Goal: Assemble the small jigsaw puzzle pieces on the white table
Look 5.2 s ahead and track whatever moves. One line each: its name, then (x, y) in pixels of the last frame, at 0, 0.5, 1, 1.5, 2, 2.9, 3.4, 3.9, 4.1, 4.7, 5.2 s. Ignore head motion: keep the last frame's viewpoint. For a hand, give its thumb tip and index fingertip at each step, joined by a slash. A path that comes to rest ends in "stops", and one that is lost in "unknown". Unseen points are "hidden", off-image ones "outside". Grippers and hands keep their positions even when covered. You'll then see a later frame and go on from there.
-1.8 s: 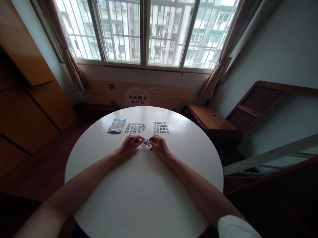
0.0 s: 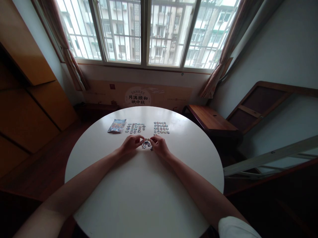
small jigsaw piece: (147, 139) (147, 140) (148, 139) (148, 139) (148, 139) (159, 137) stops
right hand: (150, 140)/(149, 142) (150, 140)/(149, 142) (150, 140)/(149, 142) (150, 140)/(148, 142) (150, 139)/(149, 140) (161, 137)/(160, 138) (161, 138)/(159, 140) (159, 138)/(158, 139) (159, 138)/(158, 139) (153, 141)/(153, 141) (153, 145)/(152, 144)

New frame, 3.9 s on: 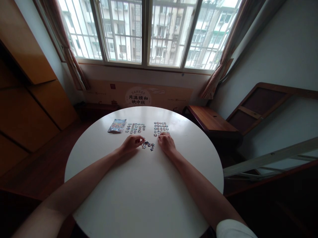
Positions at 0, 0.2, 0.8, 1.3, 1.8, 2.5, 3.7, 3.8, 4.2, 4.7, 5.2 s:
small light blue jigsaw piece: hidden hidden hidden hidden (152, 145) (148, 141) (150, 140) (150, 140) (148, 140) stops
left hand: (144, 142)/(144, 142) (144, 142)/(144, 142) (144, 142)/(144, 142) (144, 142)/(144, 142) (144, 142)/(144, 142) (144, 142)/(145, 141) (141, 136)/(141, 130) (143, 137)/(144, 135) (146, 142)/(147, 141) stops
right hand: (159, 138)/(158, 140) (159, 138)/(158, 139) (153, 141)/(153, 141) (153, 145)/(152, 144) (153, 145)/(154, 145) (150, 138)/(151, 139) (151, 138)/(151, 138) (151, 137)/(151, 138) (150, 139)/(150, 139) stops

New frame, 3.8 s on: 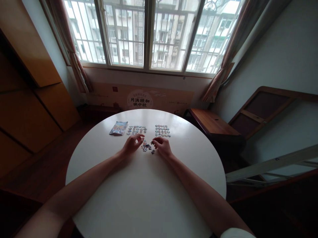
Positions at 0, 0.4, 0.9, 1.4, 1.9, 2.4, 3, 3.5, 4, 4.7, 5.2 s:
left hand: (144, 140)/(145, 138) (147, 145)/(148, 144) stops

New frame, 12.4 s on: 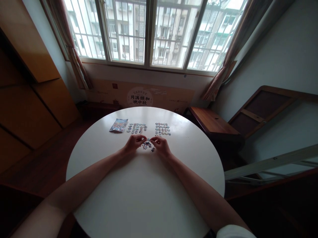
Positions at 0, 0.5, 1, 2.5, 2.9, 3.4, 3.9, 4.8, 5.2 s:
small light blue jigsaw piece: (149, 139) (153, 133) (147, 129) (145, 133) stops
left hand: (147, 140)/(147, 140) (142, 135)/(140, 138) (144, 140)/(140, 144) (144, 139)/(140, 144) (144, 139)/(141, 144) (145, 141)/(144, 141) (145, 143)/(145, 143) (146, 141)/(145, 140) (146, 140)/(146, 139)
right hand: (151, 140)/(150, 141) (154, 134)/(154, 134) (149, 129)/(148, 130) (146, 133)/(145, 137) (147, 132)/(145, 134) (147, 141)/(146, 139) (148, 144)/(147, 142) (148, 141)/(148, 140) (148, 140)/(148, 139)

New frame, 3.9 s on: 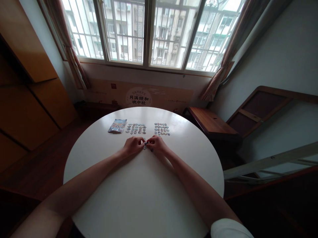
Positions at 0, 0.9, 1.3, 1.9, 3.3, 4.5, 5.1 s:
right hand: (148, 145)/(146, 143) (147, 141)/(148, 141) stops

